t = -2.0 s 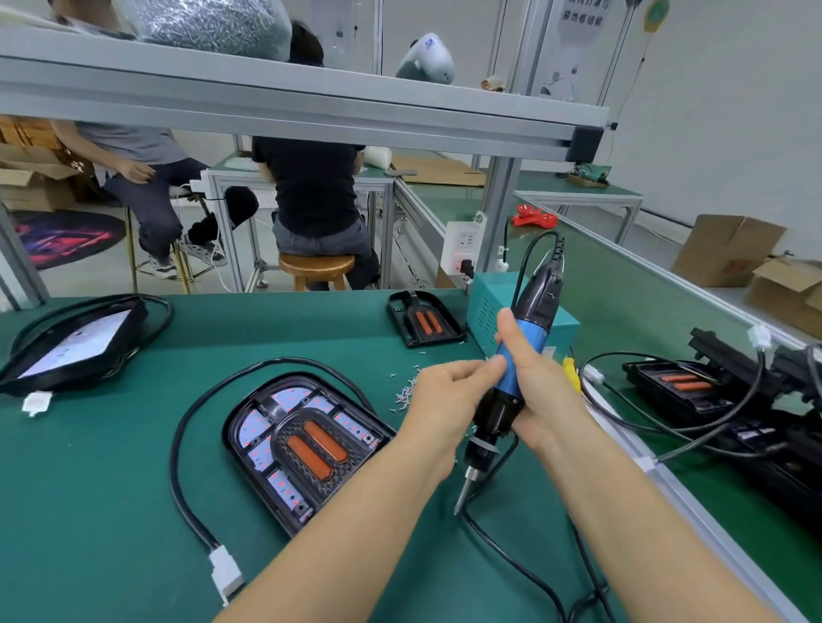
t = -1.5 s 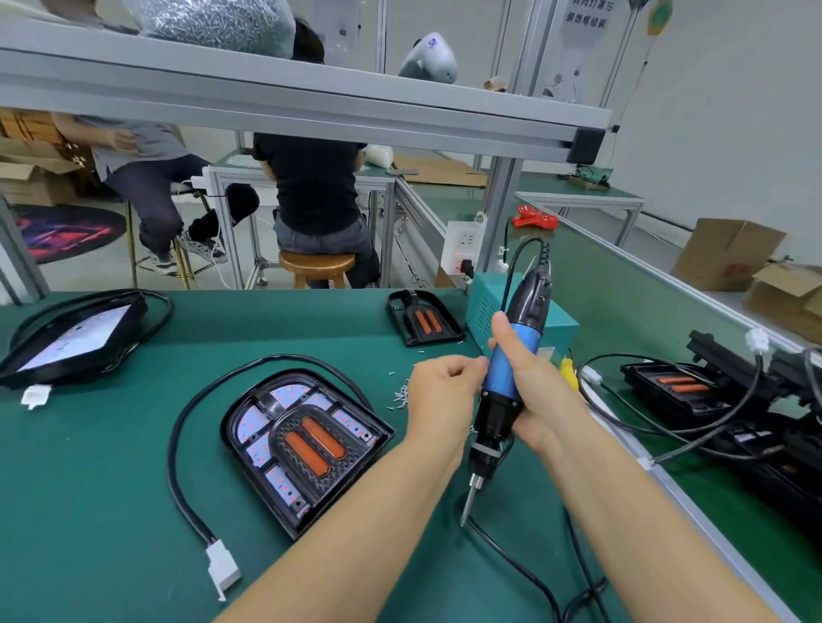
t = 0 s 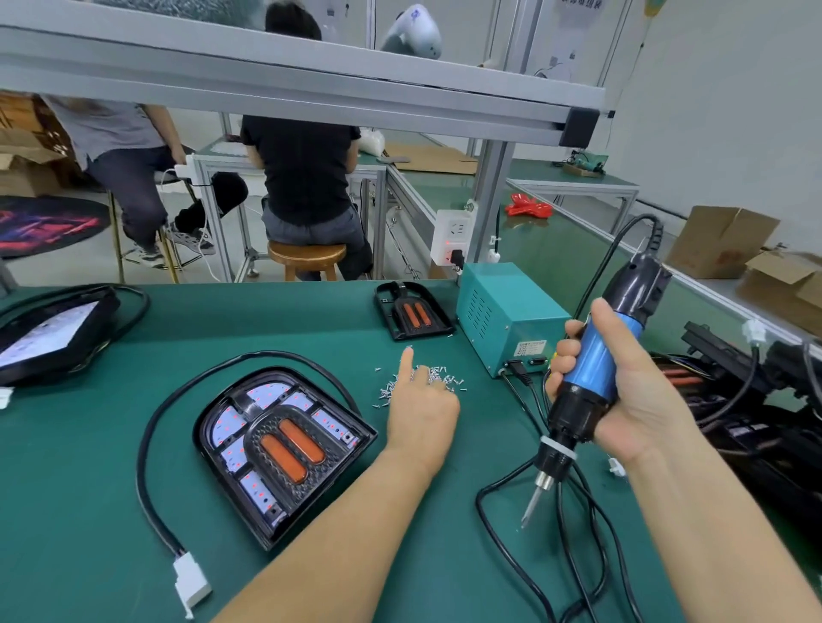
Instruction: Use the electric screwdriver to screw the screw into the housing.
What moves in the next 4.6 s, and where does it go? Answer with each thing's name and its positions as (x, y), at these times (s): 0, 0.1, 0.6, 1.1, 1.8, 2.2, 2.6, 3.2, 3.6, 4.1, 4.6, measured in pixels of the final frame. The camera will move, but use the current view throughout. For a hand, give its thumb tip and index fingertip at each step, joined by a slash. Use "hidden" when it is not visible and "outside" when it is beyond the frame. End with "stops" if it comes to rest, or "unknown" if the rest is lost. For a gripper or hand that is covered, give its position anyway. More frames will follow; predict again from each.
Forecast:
blue and black electric screwdriver: (598, 364) (598, 361) (605, 365) (623, 373) (576, 326) (493, 318) (484, 321) (486, 332) (485, 325) (465, 331) (441, 331)
small silver screw: hidden hidden hidden hidden (325, 414) (285, 429) (287, 435) (303, 430) (325, 425) (334, 440) (328, 441)
left hand: (421, 400)/(431, 402) (428, 398)/(438, 400) (413, 420)/(425, 423) (411, 425)/(424, 436) (323, 427)/(338, 409) (285, 449)/(305, 435) (284, 452)/(308, 444) (306, 437)/(312, 429) (209, 407)/(180, 423) (272, 419)/(170, 387) (279, 414)/(199, 407)
right hand: (593, 300)/(572, 325) (590, 304)/(577, 321) (573, 327)/(592, 304) (591, 335)/(611, 312) (571, 270)/(580, 255) (484, 263)/(490, 245) (476, 270)/(483, 247) (469, 292)/(477, 262) (462, 293)/(477, 260) (429, 313)/(445, 279) (401, 315)/(417, 279)

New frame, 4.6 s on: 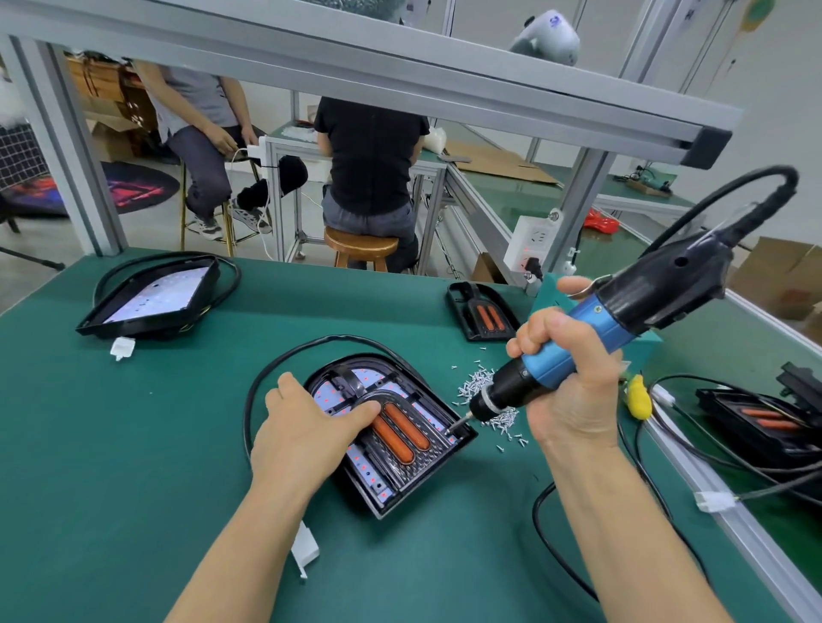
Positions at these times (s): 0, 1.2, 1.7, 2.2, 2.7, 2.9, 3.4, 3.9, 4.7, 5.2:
blue and black electric screwdriver: (574, 342) (545, 338) (660, 326) (767, 391) outside outside (718, 349) (644, 332) (634, 332) (621, 334)
small silver screw: hidden hidden hidden hidden hidden hidden (436, 420) (405, 423) stops
left hand: (377, 399)/(297, 381) (372, 400)/(355, 394) (343, 416)/(348, 433) (510, 415)/(525, 413) (483, 427)/(506, 438) (502, 408)/(518, 420) (448, 448)/(441, 414) (416, 442)/(414, 422) (399, 439)/(409, 418) (398, 434)/(409, 422)
right hand: (533, 321)/(553, 288) (508, 333)/(516, 303) (633, 287)/(665, 263) (747, 347)/(783, 326) (801, 378)/outside (820, 369)/outside (712, 299)/(739, 279) (630, 283)/(651, 261) (617, 284)/(642, 255) (602, 298)/(622, 266)

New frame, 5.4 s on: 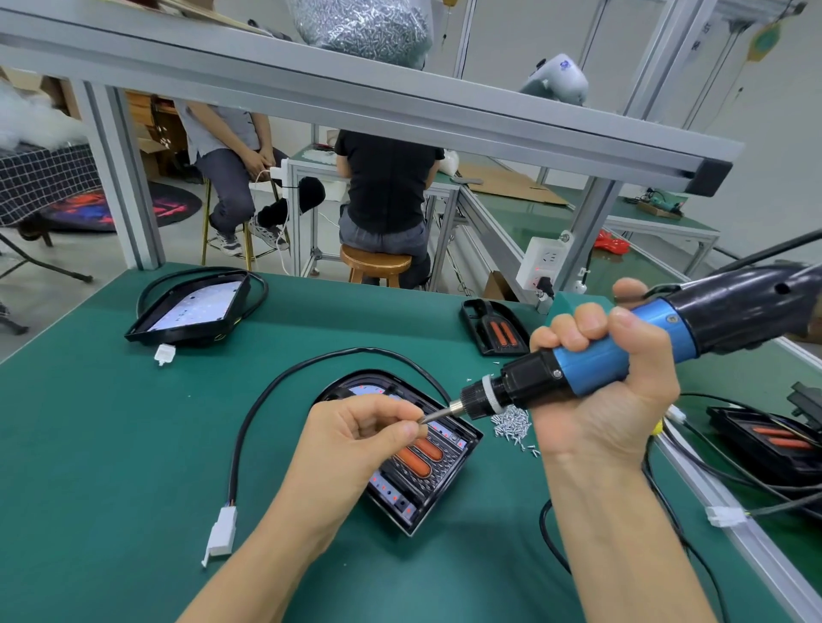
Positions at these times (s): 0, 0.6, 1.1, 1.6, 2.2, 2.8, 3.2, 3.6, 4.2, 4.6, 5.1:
blue and black electric screwdriver: (616, 352) (591, 349) (587, 344) (489, 337) (447, 337) (428, 336) (419, 341) (416, 340) (389, 336) (454, 327) (671, 367)
black lamp housing with orange strips, LED board and cable: (397, 444) (397, 444) (397, 444) (404, 449) (404, 449) (402, 450) (402, 450) (401, 449) (398, 465) (398, 446) (389, 437)
small silver screw: (419, 423) (406, 421) (403, 414) (357, 419) (331, 435) (326, 437) (320, 437) (325, 435) hidden hidden hidden
left hand: (417, 431)/(427, 420) (404, 424)/(413, 405) (340, 390)/(338, 369) (330, 410)/(308, 417) (338, 424)/(324, 430) (339, 425)/(326, 432) (339, 424)/(330, 430) (339, 425)/(324, 431) (332, 434)/(324, 432) (332, 418)/(323, 426) (347, 393)/(338, 365)
right hand: (598, 318)/(616, 291) (573, 316)/(587, 294) (568, 309)/(585, 287) (461, 314)/(479, 291) (416, 317)/(433, 292) (394, 321)/(412, 289) (386, 325)/(401, 292) (382, 325)/(396, 296) (352, 346)/(356, 316) (421, 308)/(445, 291) (648, 335)/(673, 315)

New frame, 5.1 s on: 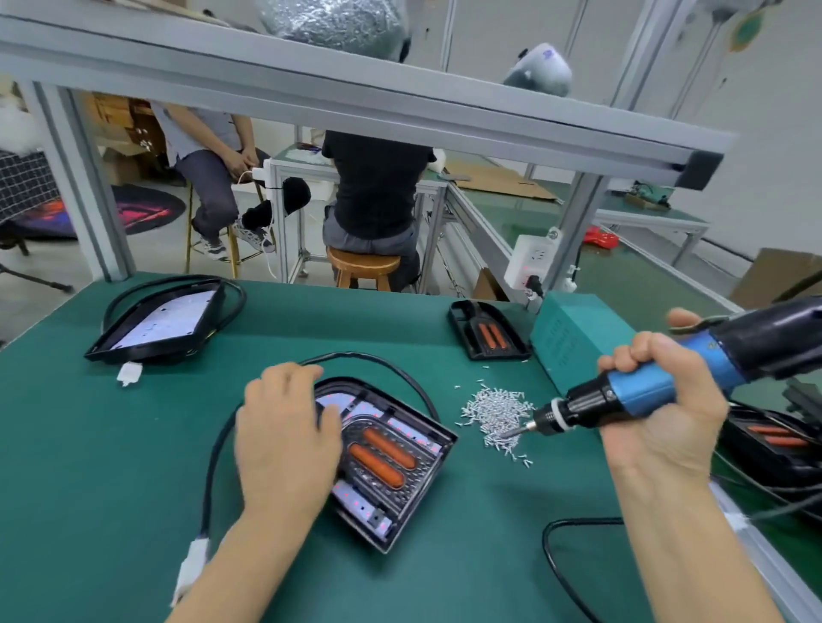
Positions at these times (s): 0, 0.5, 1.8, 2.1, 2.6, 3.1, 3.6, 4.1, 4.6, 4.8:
blue and black electric screwdriver: (668, 375) (733, 425) (587, 316) (538, 313) (445, 318) (412, 324) (534, 325) (627, 375) (657, 394) (657, 397)
small silver screw: hidden hidden (398, 382) (375, 387) (330, 411) hidden hidden hidden hidden hidden
left hand: (327, 409)/(317, 379) (477, 421)/(489, 430) (399, 397)/(401, 382) (373, 399)/(376, 386) (326, 389)/(335, 386) (337, 393)/(353, 387) (340, 389)/(354, 391) (453, 395)/(468, 402) (448, 406)/(459, 412) (444, 409)/(461, 409)
right hand: (643, 341)/(669, 320) (704, 390)/(734, 368) (565, 279)/(589, 260) (514, 282)/(536, 261) (417, 295)/(439, 275) (380, 307)/(398, 283) (502, 299)/(528, 275) (601, 343)/(630, 322) (627, 361)/(659, 343) (625, 364)/(659, 347)

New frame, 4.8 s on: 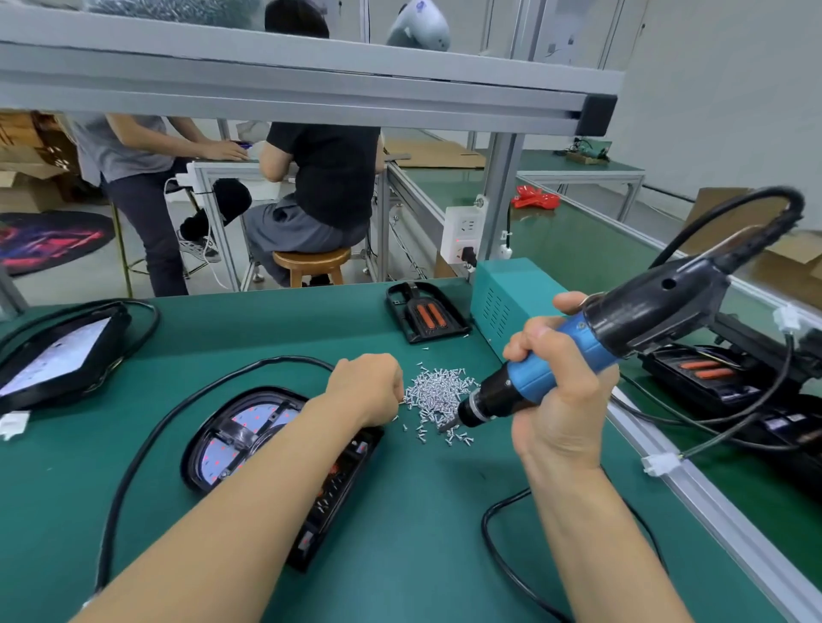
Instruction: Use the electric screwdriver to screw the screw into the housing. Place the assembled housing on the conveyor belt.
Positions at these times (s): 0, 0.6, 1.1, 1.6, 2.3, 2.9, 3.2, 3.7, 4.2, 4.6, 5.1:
blue and black electric screwdriver: (560, 358) (569, 364) (581, 366) (591, 336) (367, 365) (323, 445) (282, 463) (245, 457) (428, 339) (514, 401) (526, 402)
black lamp housing with orange strips, LED board and cable: (284, 464) (284, 464) (284, 464) (284, 464) (284, 464) (287, 468) (284, 469) (287, 466) (306, 453) (314, 436) (318, 406)
left hand: (378, 401)/(397, 398) (387, 407)/(398, 412) (373, 398)/(388, 406) (366, 392)/(371, 385) (249, 494)/(259, 480) (280, 500)/(288, 505) (271, 500)/(278, 511) (258, 496)/(246, 497) (281, 456)/(177, 443) (304, 454)/(275, 466) (305, 409)/(289, 391)
right hand: (526, 330)/(556, 307) (535, 335)/(564, 311) (541, 337)/(571, 311) (559, 302)/(584, 276) (356, 322)/(379, 286) (307, 417)/(330, 366) (278, 428)/(293, 377) (242, 436)/(244, 385) (386, 287)/(406, 308) (480, 399)/(521, 380) (438, 375)/(480, 332)

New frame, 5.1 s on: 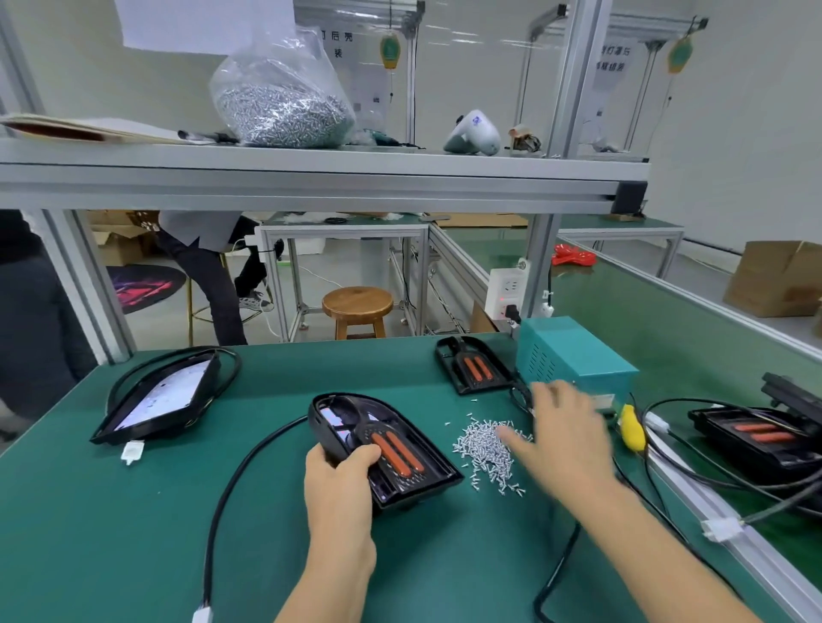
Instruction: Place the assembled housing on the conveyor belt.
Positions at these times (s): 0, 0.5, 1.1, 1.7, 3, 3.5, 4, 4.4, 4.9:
black lamp housing with orange strips, LED board and cable: (384, 448) (409, 391) (450, 388) (426, 417) (476, 389) (658, 399) (817, 412) (796, 386) (783, 409)
left hand: (376, 449)/(363, 433) (421, 424)/(397, 366) (220, 483)/(199, 475) (237, 424)/(256, 396) (445, 367)/(440, 314) (622, 377)/(626, 332) (765, 388)/(730, 357) (760, 413)/(714, 362) (754, 478)/(766, 422)
right hand: (491, 425)/(529, 386) (403, 382)/(391, 387) (454, 370)/(450, 364) (412, 380)/(413, 388) (501, 353)/(498, 334) (712, 375)/(712, 334) outside outside outside

